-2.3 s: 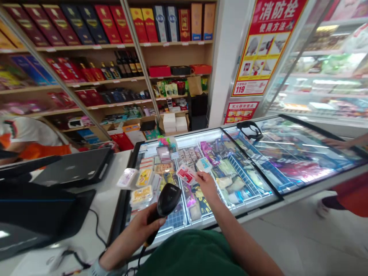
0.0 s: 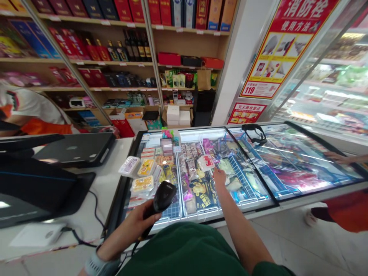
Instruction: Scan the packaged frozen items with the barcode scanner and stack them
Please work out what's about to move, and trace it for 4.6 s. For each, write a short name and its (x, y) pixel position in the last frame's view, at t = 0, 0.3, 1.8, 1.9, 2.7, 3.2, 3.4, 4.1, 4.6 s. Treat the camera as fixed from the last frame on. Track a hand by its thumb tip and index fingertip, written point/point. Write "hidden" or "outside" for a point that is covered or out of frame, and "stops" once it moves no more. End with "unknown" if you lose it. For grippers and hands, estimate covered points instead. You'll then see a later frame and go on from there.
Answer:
black handheld barcode scanner: (162, 201) (155, 203) (153, 205) (156, 204) (167, 201) (168, 200) (169, 198) (163, 199) (162, 199)
clear box with yellow label: (143, 183) (143, 183) (168, 179) (174, 177) (185, 171) (184, 172) (185, 171) (208, 162) (208, 162)
left hand: (164, 213)/(167, 204) (157, 215)/(161, 205) (156, 217)/(160, 208) (159, 216)/(162, 208) (170, 215)/(172, 204) (170, 214)/(173, 204) (171, 211)/(173, 203) (164, 210)/(166, 206) (164, 214)/(168, 204)

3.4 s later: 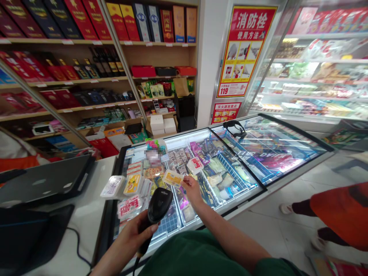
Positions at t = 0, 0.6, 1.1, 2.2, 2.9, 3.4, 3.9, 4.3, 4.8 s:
black handheld barcode scanner: (158, 210) (151, 212) (149, 213) (128, 220) (140, 220) (147, 219) (147, 216) (150, 215) (150, 214)
clear box with yellow label: (173, 179) (196, 164) stops
clear box with yellow label: (132, 185) (132, 185) (132, 185) (131, 181) (168, 192) (173, 195) (168, 187) (166, 184) (166, 184)
left hand: (160, 223)/(163, 214) (152, 225)/(157, 219) (152, 228)/(158, 217) (125, 240)/(140, 222) (144, 235)/(150, 223) (150, 233)/(154, 220) (152, 227)/(154, 217) (154, 225)/(157, 216) (156, 223)/(159, 215)
right hand: (180, 181)/(181, 180) (202, 166)/(202, 167) (199, 168)/(198, 172) (130, 189)/(132, 172) (174, 181)/(172, 185) (179, 184)/(179, 188) (175, 188)/(177, 186) stops

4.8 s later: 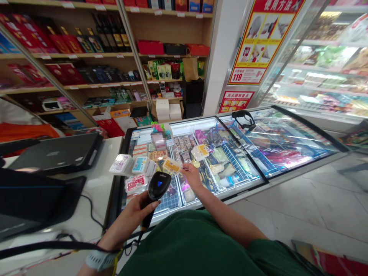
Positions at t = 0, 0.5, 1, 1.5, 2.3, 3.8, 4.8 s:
black handheld barcode scanner: (157, 191) (156, 190) (156, 190) (154, 191) (125, 205) (141, 195) (160, 190)
clear box with yellow label: (172, 166) (182, 160) (201, 151) stops
clear box with red label: (136, 183) (136, 183) (136, 183) (136, 183) (136, 181) (162, 167) (172, 162)
left hand: (162, 200)/(164, 193) (159, 201)/(162, 192) (159, 200)/(161, 192) (158, 200)/(160, 195) (129, 214)/(134, 206) (144, 205)/(147, 199) (165, 202)/(167, 194)
right hand: (180, 169)/(182, 167) (188, 164)/(190, 164) (209, 152)/(208, 153) (208, 153)/(207, 154) (147, 187)/(148, 172) (166, 176)/(170, 162) (175, 170)/(181, 158)

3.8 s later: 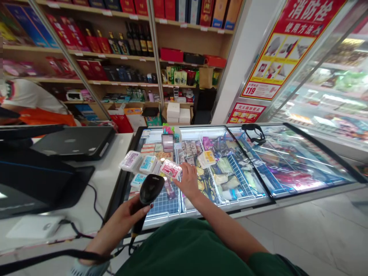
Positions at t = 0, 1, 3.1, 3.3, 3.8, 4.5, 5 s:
black handheld barcode scanner: (149, 194) (169, 192) (135, 201) (133, 202) (135, 198) (159, 192) (166, 194)
clear box with red label: (171, 169) (182, 166) (194, 164) stops
clear box with blue label: (148, 163) (148, 163) (147, 163) (146, 164) (150, 166) (179, 169) (183, 170)
left hand: (152, 204)/(154, 199) (173, 205)/(174, 197) (138, 214)/(143, 205) (135, 214)/(141, 206) (138, 209)/(143, 200) (162, 204)/(165, 196) (170, 209)/(172, 201)
right hand: (172, 178)/(179, 165) (182, 174)/(190, 163) (160, 162)/(152, 152) (155, 162)/(145, 155) (158, 171)/(155, 158) (179, 176)/(187, 166) (181, 179)/(191, 170)

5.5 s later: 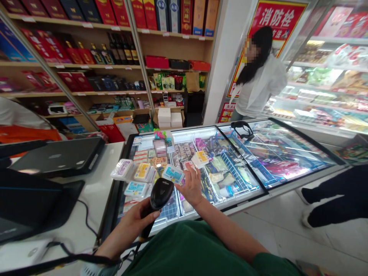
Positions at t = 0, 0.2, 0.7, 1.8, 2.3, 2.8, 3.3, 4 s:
black handheld barcode scanner: (159, 199) (160, 198) (158, 196) (147, 201) (135, 206) (134, 205) (139, 202) (162, 201)
clear box with blue label: (173, 175) (173, 175) (181, 173) (188, 166) stops
clear box with yellow label: (142, 172) (142, 172) (142, 172) (142, 172) (139, 171) (142, 171) (156, 174) (177, 173)
left hand: (165, 211)/(167, 205) (165, 211)/(167, 205) (162, 208)/(165, 203) (150, 212)/(155, 203) (139, 216)/(145, 207) (137, 214)/(142, 207) (143, 210)/(146, 204) (167, 213)/(169, 206)
right hand: (173, 183)/(182, 172) (174, 183)/(181, 172) (182, 181)/(189, 173) (178, 174)/(177, 168) (150, 167)/(139, 163) (153, 174)/(147, 164) (162, 181)/(164, 169) (178, 181)/(184, 170)

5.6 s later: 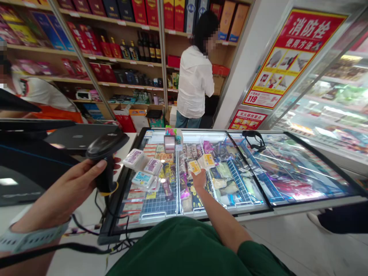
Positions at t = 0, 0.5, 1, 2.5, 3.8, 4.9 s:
black handheld barcode scanner: (106, 153) (30, 145) (20, 161) (169, 194) (167, 192) (148, 196)
clear box with blue label: (143, 179) (143, 179) (142, 179) (181, 171) (194, 167) (194, 166)
left hand: (113, 160)/(116, 160) (46, 156)/(61, 146) (44, 172)/(49, 164) (169, 206)/(169, 196) (168, 204)/(168, 195) (150, 207)/(150, 197)
right hand: (193, 171)/(201, 168) (175, 176)/(176, 173) (142, 187)/(151, 176) (182, 179)/(190, 169) (192, 174)/(201, 169) (176, 171)/(175, 162)

